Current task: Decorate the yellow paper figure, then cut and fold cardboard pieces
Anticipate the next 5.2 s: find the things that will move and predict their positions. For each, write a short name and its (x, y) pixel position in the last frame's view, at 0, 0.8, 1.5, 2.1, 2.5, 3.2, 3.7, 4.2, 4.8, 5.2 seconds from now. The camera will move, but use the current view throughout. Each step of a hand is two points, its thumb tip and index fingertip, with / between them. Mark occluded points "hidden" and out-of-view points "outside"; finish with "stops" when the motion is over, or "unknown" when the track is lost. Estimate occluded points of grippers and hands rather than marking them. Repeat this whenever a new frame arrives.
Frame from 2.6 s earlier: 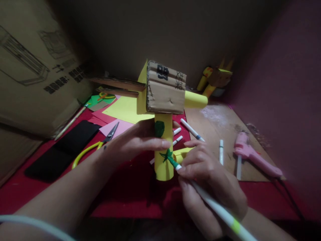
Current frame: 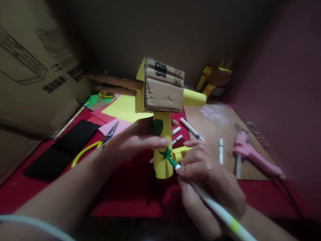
white marker with green tip: (210, 200) (205, 202) (207, 204) (215, 199) (213, 199) (216, 201) (215, 200) (216, 201) stops
left hand: (172, 141)/(173, 130) (172, 142)/(167, 137) (170, 141)/(168, 133) (165, 139)/(172, 124) (167, 140)/(177, 119) (166, 140)/(174, 121) (167, 141)/(175, 122) (166, 140)/(174, 121) (166, 141)/(174, 120) (164, 140)/(174, 121)
right hand: (182, 173)/(179, 183) (179, 175)/(177, 188) (179, 179)/(180, 192) (188, 169)/(187, 184) (186, 168)/(187, 183) (189, 169)/(187, 188) (186, 171)/(187, 188) (188, 171)/(187, 189) (187, 172)/(187, 188) (190, 169)/(191, 188)

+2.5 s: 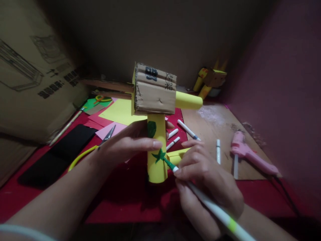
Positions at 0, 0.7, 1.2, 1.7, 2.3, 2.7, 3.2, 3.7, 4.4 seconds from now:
yellow paper and cardboard animal figure: (156, 120) (155, 119) (155, 119) (155, 119) (154, 119) (154, 118) (153, 116) (151, 116) (151, 114)
white marker with green tip: (208, 202) (210, 203) (209, 203) (210, 204) (210, 204) (212, 204) (220, 199) (215, 194) (207, 206)
left hand: (163, 143)/(172, 122) (162, 143)/(170, 124) (162, 144)/(171, 125) (162, 144)/(170, 123) (162, 144)/(170, 123) (160, 143)/(169, 124) (155, 142)/(170, 125) (157, 141)/(167, 122) (158, 137)/(166, 119)
right hand: (181, 171)/(181, 187) (185, 172)/(182, 191) (182, 174)/(182, 191) (184, 174)/(182, 192) (182, 175)/(182, 191) (185, 172)/(186, 191) (190, 175)/(192, 177) (186, 172)/(184, 166) (183, 186)/(172, 183)

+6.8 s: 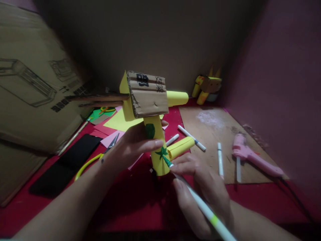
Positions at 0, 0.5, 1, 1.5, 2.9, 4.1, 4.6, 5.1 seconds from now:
white marker with green tip: (199, 201) (198, 202) (200, 200) (198, 200) (197, 199) (205, 205) (211, 154) (183, 127)
left hand: (164, 141)/(164, 127) (164, 141)/(164, 128) (165, 142)/(165, 128) (165, 142)/(164, 129) (165, 142)/(165, 129) (158, 141)/(164, 126) (158, 147)/(162, 127) (163, 142)/(165, 139)
right hand: (180, 183)/(172, 175) (179, 184)/(173, 178) (181, 185)/(173, 178) (179, 182)/(171, 174) (178, 182)/(170, 176) (187, 187)/(181, 185) (183, 149)/(188, 130) (156, 134)/(169, 113)

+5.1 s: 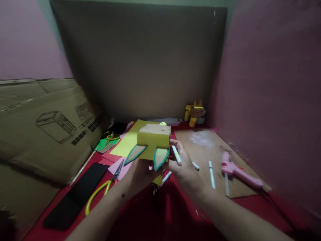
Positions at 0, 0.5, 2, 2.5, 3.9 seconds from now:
yellow paper and cardboard animal figure: (153, 151) (165, 144) (175, 140) (178, 137) (170, 152)
white marker with green tip: (176, 153) (186, 143) (193, 137) (194, 133) (184, 141)
left hand: (163, 165)/(164, 162) (164, 154)/(161, 147) (166, 154)/(168, 157) (163, 150)/(163, 149) (171, 158)/(168, 162)
right hand: (157, 159)/(165, 142) (167, 143)/(169, 133) (176, 140)/(180, 131) (178, 136)/(179, 135) (174, 150)/(164, 143)

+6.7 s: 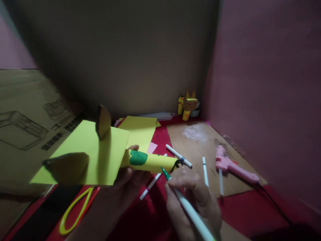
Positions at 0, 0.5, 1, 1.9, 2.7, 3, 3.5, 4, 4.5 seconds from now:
white marker with green tip: (189, 208) (190, 208) (185, 205) (185, 205) (182, 205) (180, 207) (179, 210) (179, 211) (190, 211)
right hand: (171, 184)/(172, 191) (172, 186)/(174, 191) (172, 192)/(169, 193) (172, 187)/(172, 187) (168, 186)/(166, 187) (166, 189)/(165, 188) (165, 190)/(162, 194) (163, 189)/(162, 193) (173, 189)/(172, 194)

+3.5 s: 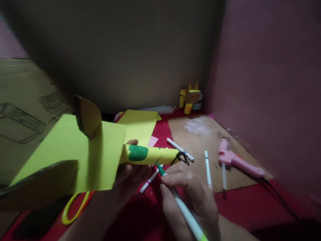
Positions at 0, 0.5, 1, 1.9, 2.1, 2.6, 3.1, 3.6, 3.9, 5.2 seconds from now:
white marker with green tip: (182, 206) (182, 207) (194, 207) (194, 203) (194, 203) (195, 202) (197, 204) (195, 205) (191, 207) (195, 205)
left hand: (131, 164)/(135, 140) (128, 163)/(135, 142) (128, 163)/(132, 143) (129, 164)/(136, 142) (129, 164)/(136, 142) (129, 162)/(135, 142) (130, 161)/(133, 142) (130, 161)/(134, 139) (132, 159)/(135, 139) (133, 155)/(139, 144)
right hand: (167, 185)/(164, 189) (165, 184)/(164, 188) (175, 184)/(174, 190) (173, 178)/(173, 177) (173, 177)/(173, 176) (174, 176)/(173, 177) (176, 175)/(175, 178) (173, 180)/(172, 181) (171, 178)/(169, 183) (171, 178)/(172, 175)

